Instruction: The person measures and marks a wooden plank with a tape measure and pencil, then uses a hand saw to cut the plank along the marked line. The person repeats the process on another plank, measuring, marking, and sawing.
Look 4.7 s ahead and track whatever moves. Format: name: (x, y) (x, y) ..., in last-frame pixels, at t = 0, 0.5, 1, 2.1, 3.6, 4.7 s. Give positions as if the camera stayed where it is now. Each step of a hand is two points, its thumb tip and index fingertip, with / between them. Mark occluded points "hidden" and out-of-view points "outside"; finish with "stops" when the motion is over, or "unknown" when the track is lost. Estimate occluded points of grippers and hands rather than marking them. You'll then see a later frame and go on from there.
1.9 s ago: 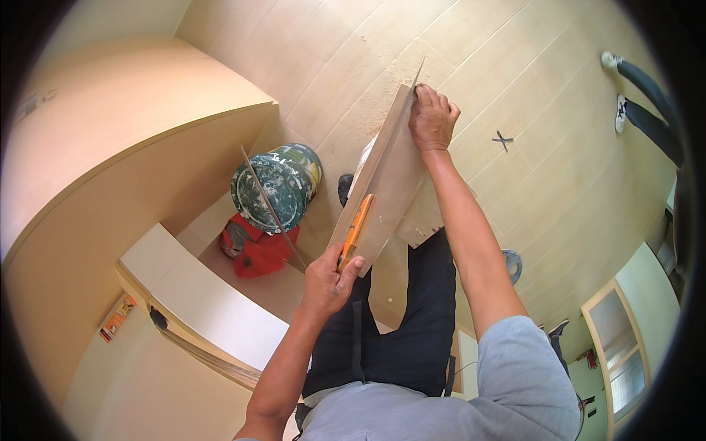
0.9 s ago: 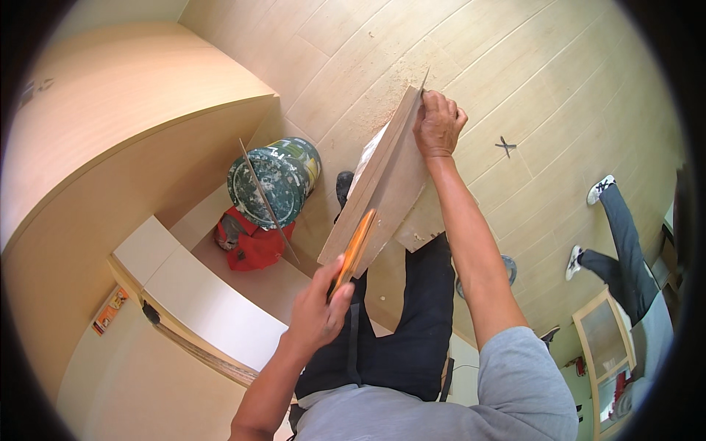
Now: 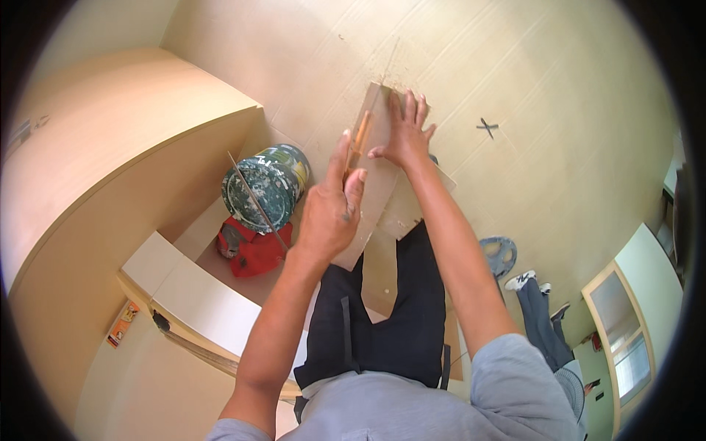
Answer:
orange-handled hand saw: (364, 121) (347, 173) (339, 186) (355, 152) (370, 102) (374, 91)
left hand: (360, 175)/(345, 141) (338, 231)/(336, 191) (326, 253)/(321, 213) (342, 217)/(340, 177) (364, 155)/(363, 120) (368, 157)/(367, 119)
right hand: (376, 156)/(393, 93) (374, 158)/(390, 88) (374, 156)/(389, 87) (373, 158)/(388, 88) (366, 190)/(379, 124) (370, 192)/(383, 127)

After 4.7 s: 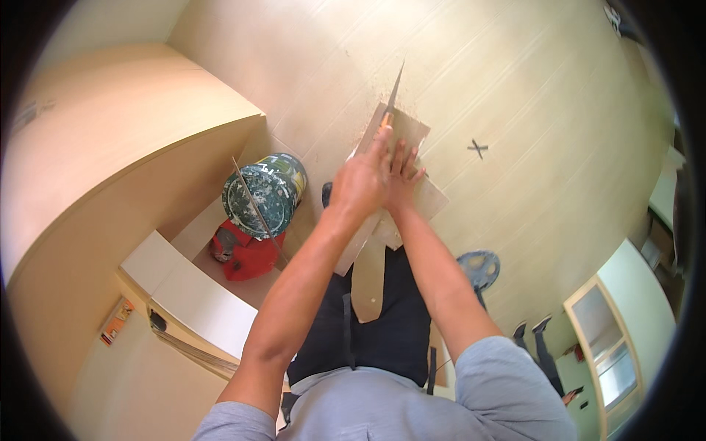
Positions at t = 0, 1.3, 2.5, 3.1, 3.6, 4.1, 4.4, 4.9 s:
orange-handled hand saw: (387, 117) (354, 191) (380, 140) (368, 151) (371, 147) (350, 187) (353, 168) (355, 158)
wooden plank: (378, 185) (365, 183) (369, 181) (365, 181) stops
left hand: (378, 175)/(379, 142) (349, 257)/(350, 212) (368, 199)/(371, 163) (357, 217)/(360, 178) (363, 203)/(365, 164) (345, 260)/(343, 219) (347, 233)/(350, 190) (354, 217)/(351, 180)

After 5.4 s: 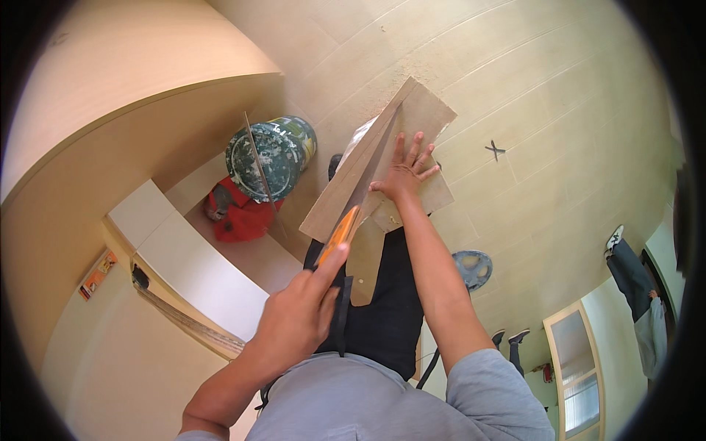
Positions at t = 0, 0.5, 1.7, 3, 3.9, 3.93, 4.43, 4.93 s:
orange-handled hand saw: (353, 206) (369, 182) (390, 128) (361, 178) (372, 150) (366, 164) (374, 136) (371, 141)
left hand: (336, 284)/(346, 235) (346, 257)/(362, 213) (372, 187)/(383, 149) (340, 250)/(355, 206) (352, 219)/(364, 176) (347, 238)/(358, 193) (361, 202)/(373, 162) (352, 201)/(365, 164)

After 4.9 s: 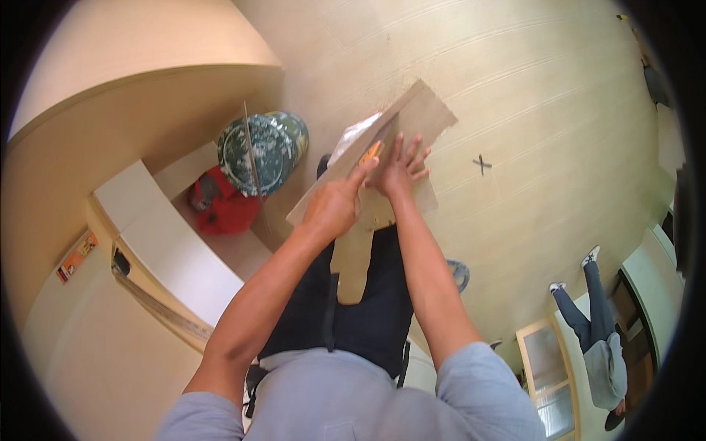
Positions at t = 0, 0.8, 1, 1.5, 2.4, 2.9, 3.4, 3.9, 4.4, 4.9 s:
orange-handled hand saw: (375, 143) (378, 145) (376, 150) (385, 130) (321, 218) (313, 226) (318, 226) (366, 144) (312, 220) (323, 189)
left hand: (350, 200)/(367, 165) (361, 197)/(376, 155) (358, 204)/(373, 165) (359, 180)/(374, 146) (300, 277)/(318, 233) (295, 285)/(312, 244) (303, 282)/(317, 242) (345, 195)/(359, 160) (299, 278)/(313, 235) (295, 261)/(307, 221)

